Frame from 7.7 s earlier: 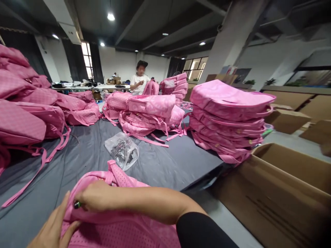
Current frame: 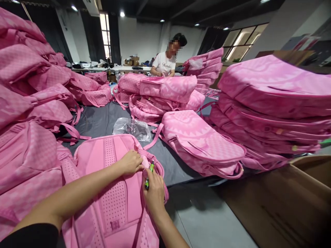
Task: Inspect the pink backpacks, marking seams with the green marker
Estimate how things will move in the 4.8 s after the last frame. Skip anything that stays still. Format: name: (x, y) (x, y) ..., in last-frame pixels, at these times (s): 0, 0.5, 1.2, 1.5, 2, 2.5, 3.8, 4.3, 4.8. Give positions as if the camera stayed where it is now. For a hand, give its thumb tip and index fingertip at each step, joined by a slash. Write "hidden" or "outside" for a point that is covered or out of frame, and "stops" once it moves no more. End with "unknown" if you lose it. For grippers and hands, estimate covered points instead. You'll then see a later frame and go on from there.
green marker: (149, 176) (149, 179) (151, 182) (155, 179) (149, 167) (146, 167) (141, 168) (144, 172) (149, 180)
pink backpack: (111, 193) (115, 202) (112, 198) (112, 193) (107, 185) (107, 182) (124, 168) (122, 173) (119, 183)
left hand: (145, 167)/(140, 165) (136, 157)/(130, 154) (133, 155)/(126, 152) (133, 167)/(129, 159) (133, 171)/(130, 165) (134, 169)/(131, 168) unknown
right hand: (148, 179)/(145, 169) (147, 181)/(145, 173) (146, 182)/(146, 173) (148, 177)/(149, 171) (145, 163)/(147, 162) (138, 164)/(140, 167) (137, 166)/(137, 171) unknown

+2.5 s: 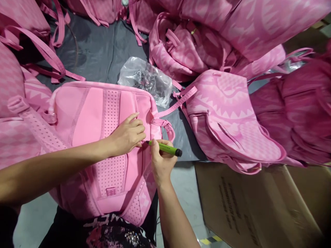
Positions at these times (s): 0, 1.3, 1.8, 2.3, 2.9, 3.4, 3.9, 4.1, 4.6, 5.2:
green marker: (164, 147) (156, 145) (170, 163) (209, 215) (156, 173) (160, 184) (161, 171) (160, 160) (153, 156) (152, 150)
pink backpack: (106, 152) (132, 141) (136, 162) (151, 240) (125, 195) (137, 198) (140, 187) (133, 182) (128, 172) (131, 168)

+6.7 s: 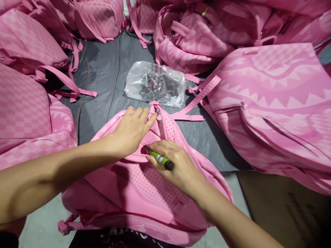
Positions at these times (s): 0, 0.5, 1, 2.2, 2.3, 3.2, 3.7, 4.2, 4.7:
green marker: (160, 158) (160, 157) (154, 156) (147, 161) (152, 163) (150, 163) (149, 160) (153, 164) (149, 167)
pink backpack: (145, 180) (146, 181) (145, 179) (139, 184) (141, 184) (148, 194) (150, 194) (153, 194) (160, 197)
left hand: (141, 133)/(156, 113) (140, 130)/(156, 114) (139, 131)/(156, 115) (138, 132)/(153, 115) (137, 131)/(153, 115) (137, 135)/(153, 116) (138, 133)/(152, 115) (125, 150)/(147, 114) (116, 140)/(142, 117)
right hand: (149, 156)/(146, 151) (144, 153)/(143, 147) (141, 151)/(141, 148) (139, 153)/(137, 150) (139, 152)/(138, 150) (140, 155)/(138, 155) (139, 154)/(137, 153) (141, 155)/(139, 154) (141, 160)/(139, 158)

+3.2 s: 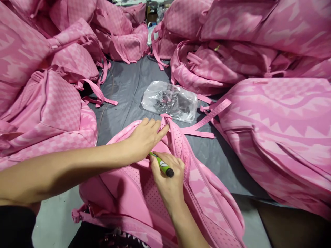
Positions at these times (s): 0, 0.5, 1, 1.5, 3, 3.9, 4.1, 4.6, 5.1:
green marker: (162, 165) (162, 163) (165, 167) (161, 169) (146, 153) (145, 152) (145, 152) (146, 151) (166, 160)
pink backpack: (158, 193) (160, 193) (162, 194) (168, 198) (162, 176) (159, 173) (160, 173) (159, 174) (158, 175)
left hand: (152, 141)/(168, 126) (153, 139)/(167, 126) (140, 152)/(163, 124) (134, 142)/(158, 126) (131, 136)/(147, 118) stops
right hand: (155, 157)/(152, 157) (154, 156)/(151, 156) (155, 157)/(152, 157) (155, 161)/(153, 160) (141, 152)/(137, 144) (140, 152)/(135, 144) (141, 151)/(136, 143) (140, 151)/(135, 143) (161, 155)/(155, 150)

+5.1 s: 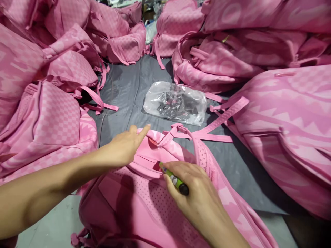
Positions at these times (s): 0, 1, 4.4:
green marker: (174, 179) (171, 177) (219, 165)
pink backpack: (165, 198) (158, 200) (148, 226)
left hand: (132, 147)/(148, 126) (158, 156)/(175, 133) (139, 164)/(137, 146)
right hand: (167, 173)/(160, 166) (164, 175)/(157, 168) (191, 158)/(194, 155)

